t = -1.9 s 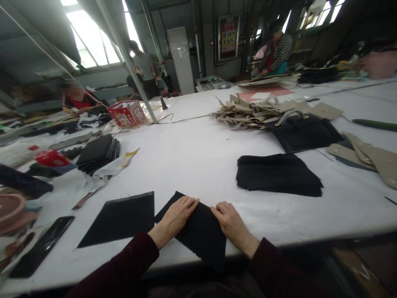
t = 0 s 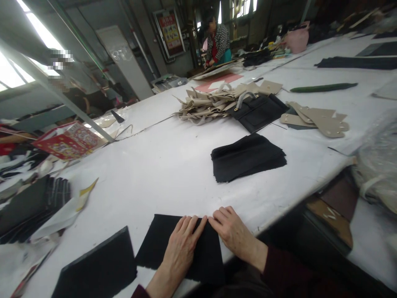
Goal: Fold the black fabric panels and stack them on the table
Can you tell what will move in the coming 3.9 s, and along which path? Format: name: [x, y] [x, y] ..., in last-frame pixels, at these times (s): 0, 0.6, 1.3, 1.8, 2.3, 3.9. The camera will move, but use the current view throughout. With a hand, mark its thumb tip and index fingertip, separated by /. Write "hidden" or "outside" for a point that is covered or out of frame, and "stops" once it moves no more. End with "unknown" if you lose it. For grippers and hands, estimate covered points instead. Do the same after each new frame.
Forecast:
black fabric panel: [189, 246] [190, 246] [188, 249] [192, 238] [240, 201] [229, 161]
black fabric panel: [98, 269] [98, 269] [98, 269] [98, 269] hidden [87, 283]
left hand: [190, 235]/[207, 217] [192, 236]/[209, 218] [182, 236]/[194, 219] [177, 222]/[179, 221] [216, 186]/[218, 190] [114, 255]/[119, 258]
right hand: [215, 224]/[209, 222] [219, 228]/[210, 218] [202, 230]/[196, 218] [203, 230]/[197, 220] [251, 177]/[240, 177] [193, 203]/[192, 197]

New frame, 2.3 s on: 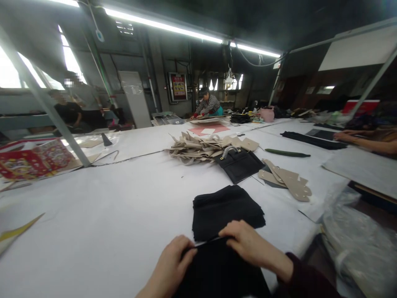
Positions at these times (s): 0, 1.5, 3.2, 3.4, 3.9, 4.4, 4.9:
black fabric panel: [217, 273] [202, 218] stops
left hand: [192, 249]/[193, 255] outside outside outside unknown
right hand: [230, 241]/[219, 239] [159, 275]/[160, 263] outside outside outside outside outside

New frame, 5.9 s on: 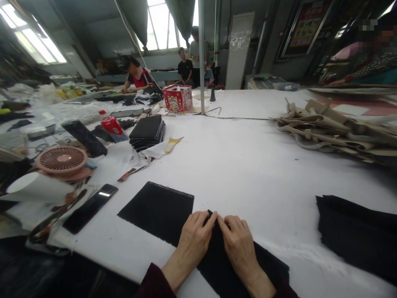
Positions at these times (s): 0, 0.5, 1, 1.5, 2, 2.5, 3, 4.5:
black fabric panel: [223, 265] [223, 260] [221, 258] [221, 258] [222, 258] [225, 263] [229, 266] [235, 267]
right hand: [225, 226]/[218, 216] [225, 227]/[217, 215] [224, 226]/[217, 215] [224, 226]/[216, 215] [224, 226]/[216, 215] [225, 225]/[217, 216] [236, 230]/[226, 220] [245, 235]/[238, 229]

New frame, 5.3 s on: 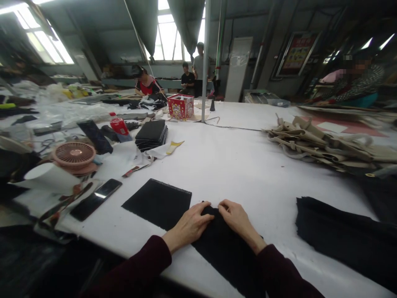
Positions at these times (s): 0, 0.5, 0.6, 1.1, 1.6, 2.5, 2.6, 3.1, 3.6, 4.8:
left hand: [206, 221]/[215, 218] [206, 220]/[212, 211] [205, 217]/[211, 205] [203, 210]/[214, 204] [203, 212]/[216, 208] [207, 218]/[217, 212] [208, 219]/[218, 213] [211, 222]/[224, 215] [215, 225]/[230, 218] [228, 233]/[247, 229]
right hand: [221, 207]/[220, 210] [215, 207]/[214, 210] [217, 210]/[215, 210] [226, 218]/[219, 212] [226, 220]/[219, 213] [226, 220]/[219, 214] [226, 221]/[220, 214] [234, 225]/[226, 218] [242, 231]/[234, 223] [258, 240]/[249, 233]

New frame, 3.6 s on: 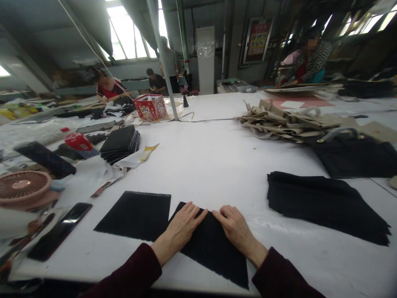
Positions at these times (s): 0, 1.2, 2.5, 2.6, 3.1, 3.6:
left hand: [194, 221]/[209, 210] [207, 225]/[225, 216] [218, 227]/[234, 221] [221, 226]/[234, 221] [228, 226]/[242, 220] [226, 229]/[243, 222]
right hand: [220, 219]/[212, 213] [235, 223]/[227, 219] [246, 237]/[240, 234] [247, 237]/[241, 235] [247, 235]/[241, 231] [247, 234]/[242, 229]

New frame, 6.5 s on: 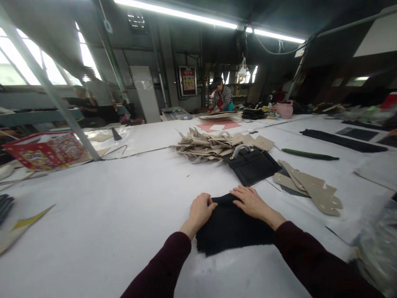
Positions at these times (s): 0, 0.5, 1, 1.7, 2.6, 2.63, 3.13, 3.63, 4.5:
black fabric panel: [234, 223] [217, 213] stops
left hand: [214, 204]/[211, 206] [171, 236]/[170, 227] outside outside outside outside outside outside outside

